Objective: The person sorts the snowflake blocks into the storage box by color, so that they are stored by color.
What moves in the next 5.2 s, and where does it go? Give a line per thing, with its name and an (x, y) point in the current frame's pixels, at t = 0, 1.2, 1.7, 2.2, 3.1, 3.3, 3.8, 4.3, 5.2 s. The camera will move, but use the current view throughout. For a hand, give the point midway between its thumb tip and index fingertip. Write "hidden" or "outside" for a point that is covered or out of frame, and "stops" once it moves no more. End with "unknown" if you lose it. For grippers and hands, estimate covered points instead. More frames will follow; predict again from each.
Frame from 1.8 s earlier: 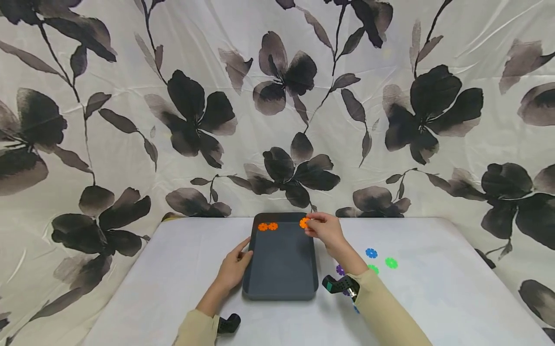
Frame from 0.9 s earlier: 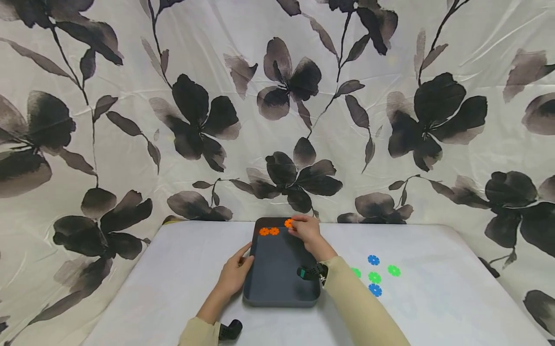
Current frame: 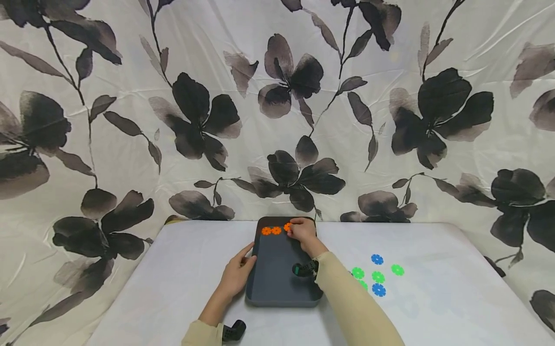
right hand: (283, 222) (280, 226) (280, 227) (280, 227) (280, 227) (280, 228) (279, 228) (289, 221) (349, 233)

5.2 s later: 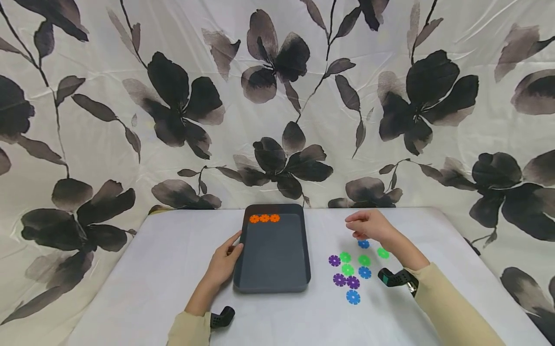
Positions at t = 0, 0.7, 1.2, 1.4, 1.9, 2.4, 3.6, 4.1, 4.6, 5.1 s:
green snowflake block: (348, 270) (348, 270) (348, 270) (348, 270) (349, 269) (343, 248) (282, 226) (269, 228) (261, 231) (257, 232)
right hand: (337, 221) (343, 262) (342, 268) (340, 268) (341, 266) (335, 243) (275, 221) (262, 224) (253, 226) (250, 227)

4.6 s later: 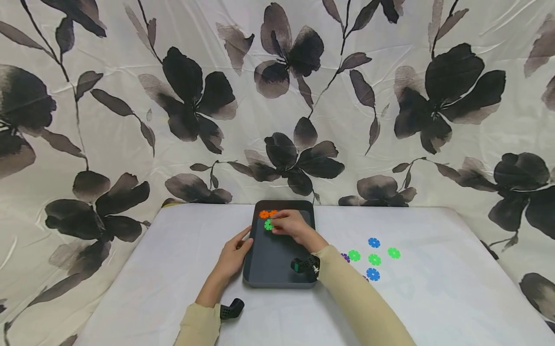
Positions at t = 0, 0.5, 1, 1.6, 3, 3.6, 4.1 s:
right hand: (262, 219) (260, 220) (257, 220) (257, 221) (257, 222) (256, 221) (267, 207)

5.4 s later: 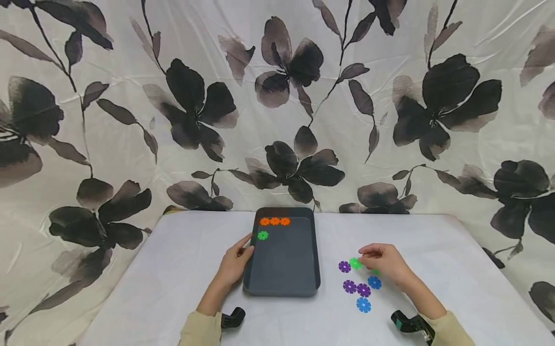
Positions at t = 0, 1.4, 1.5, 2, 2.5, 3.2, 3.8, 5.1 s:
green snowflake block: (356, 263) (356, 263) (355, 264) (355, 262) (352, 261) (341, 249) (326, 238) (288, 229)
right hand: (349, 254) (345, 262) (345, 262) (346, 262) (343, 260) (331, 246) (317, 235) (281, 225)

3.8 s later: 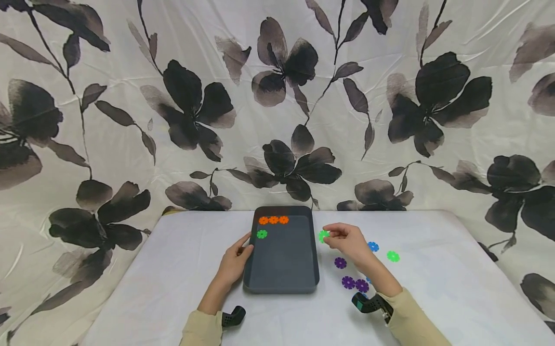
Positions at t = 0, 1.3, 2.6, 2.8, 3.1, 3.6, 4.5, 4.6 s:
green snowflake block: (324, 235) (287, 227) (278, 230) (277, 231) (276, 232) stops
right hand: (315, 233) (279, 224) (271, 226) (269, 228) stops

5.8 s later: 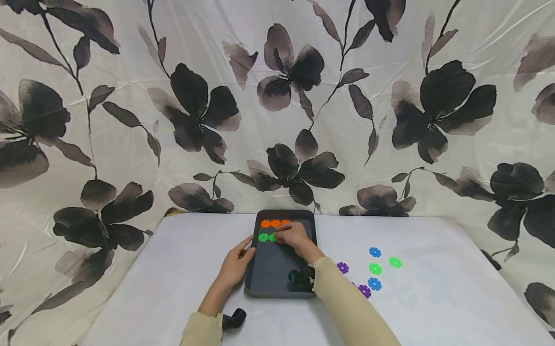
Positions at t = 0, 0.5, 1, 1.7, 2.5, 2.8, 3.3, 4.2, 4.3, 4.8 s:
green snowflake block: (376, 269) (376, 269) (376, 269) (376, 269) (376, 267) (375, 267) (374, 266) (362, 255) (357, 250) (327, 233)
right hand: (267, 230) (277, 217) (316, 223) (359, 244) (365, 264) (366, 265) (364, 265) (351, 253) (346, 249) (318, 229)

